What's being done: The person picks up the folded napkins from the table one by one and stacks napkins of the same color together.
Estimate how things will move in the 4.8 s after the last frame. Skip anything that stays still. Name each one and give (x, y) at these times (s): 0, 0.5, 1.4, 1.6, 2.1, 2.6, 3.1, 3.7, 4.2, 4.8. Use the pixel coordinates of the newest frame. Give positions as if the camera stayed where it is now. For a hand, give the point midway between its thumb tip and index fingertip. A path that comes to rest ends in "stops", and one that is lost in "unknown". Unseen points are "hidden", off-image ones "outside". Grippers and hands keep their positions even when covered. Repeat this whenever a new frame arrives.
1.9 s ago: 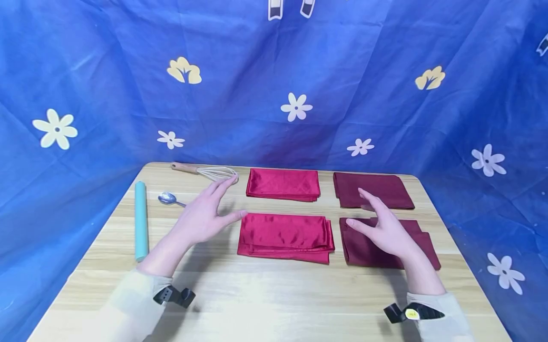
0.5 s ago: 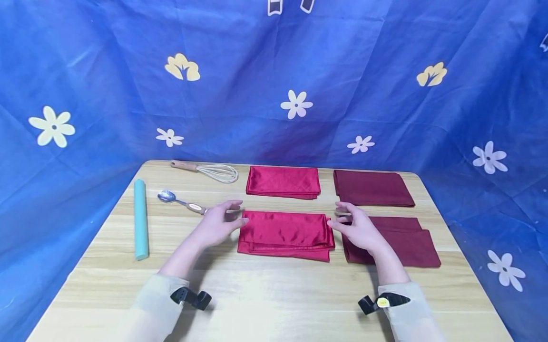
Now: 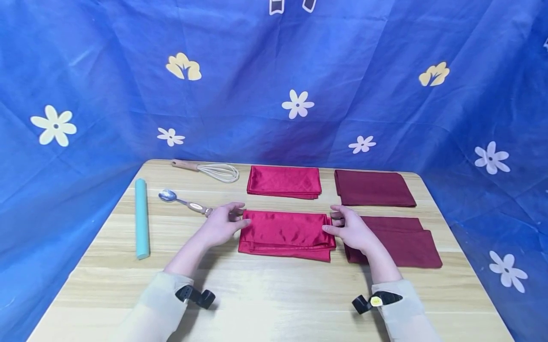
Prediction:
shiny red satin napkin: (287, 236) (287, 236) (285, 237) (285, 237) (286, 237) (286, 235) (286, 237) (286, 234) (287, 224) (290, 202)
left hand: (232, 212) (232, 217) (235, 225) (234, 223) (234, 230) (233, 225) (232, 226) (231, 218) (231, 207) (234, 185)
right hand: (313, 216) (310, 222) (308, 228) (308, 226) (309, 226) (310, 226) (309, 223) (312, 219) (314, 209) (315, 192)

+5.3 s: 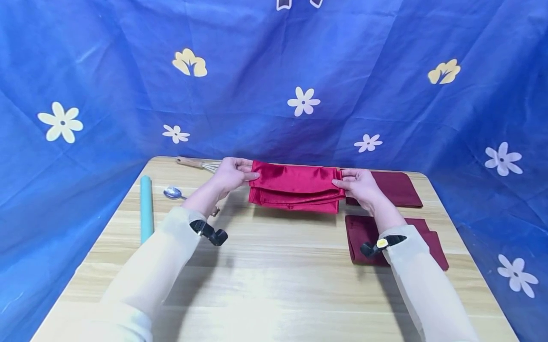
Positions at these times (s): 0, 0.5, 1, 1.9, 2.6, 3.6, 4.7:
shiny red satin napkin: (296, 187) (296, 180) (295, 176) (292, 179) stops
right hand: (320, 178) (319, 170) (316, 167) (312, 171) stops

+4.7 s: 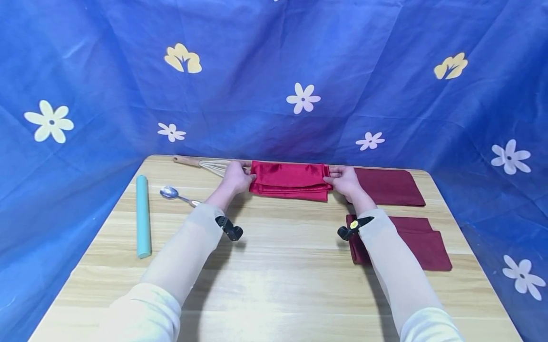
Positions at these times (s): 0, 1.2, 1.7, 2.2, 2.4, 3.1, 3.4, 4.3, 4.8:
left hand: (239, 171) (237, 173) (238, 176) (251, 186) (257, 193) (287, 209) (300, 215) (330, 228) (336, 231)
right hand: (312, 174) (315, 176) (326, 181) (350, 190) (363, 197) (408, 213) (419, 218) (428, 233) (425, 236)

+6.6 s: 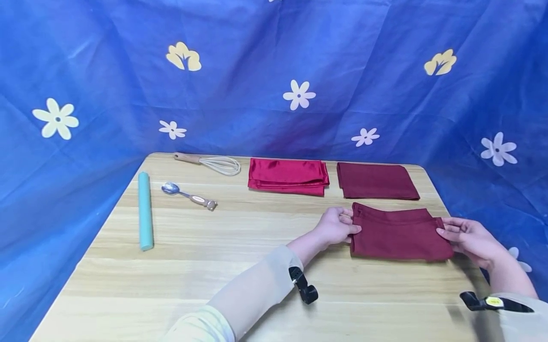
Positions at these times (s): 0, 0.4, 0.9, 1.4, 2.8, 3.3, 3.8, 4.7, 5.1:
dark burgundy napkin: (399, 234) (402, 224) (400, 206) (396, 187) (378, 177) stops
left hand: (345, 224) (346, 215) (344, 196) (341, 180) (331, 170) (331, 171) (327, 176) stops

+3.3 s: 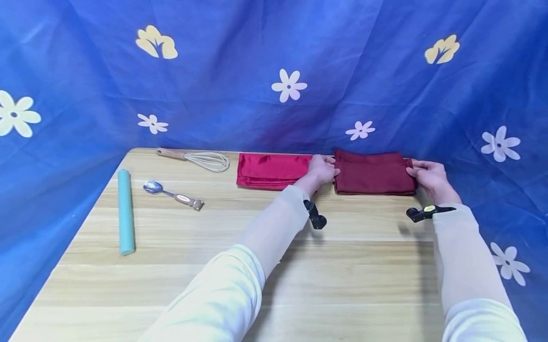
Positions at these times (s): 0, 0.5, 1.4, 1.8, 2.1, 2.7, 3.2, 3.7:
left hand: (325, 167) (320, 172) (323, 171) (321, 173) (322, 173) (319, 170) (308, 159) (303, 155)
right hand: (393, 165) (395, 172) (398, 175) (397, 176) (397, 177) (401, 176) (408, 173) (409, 163)

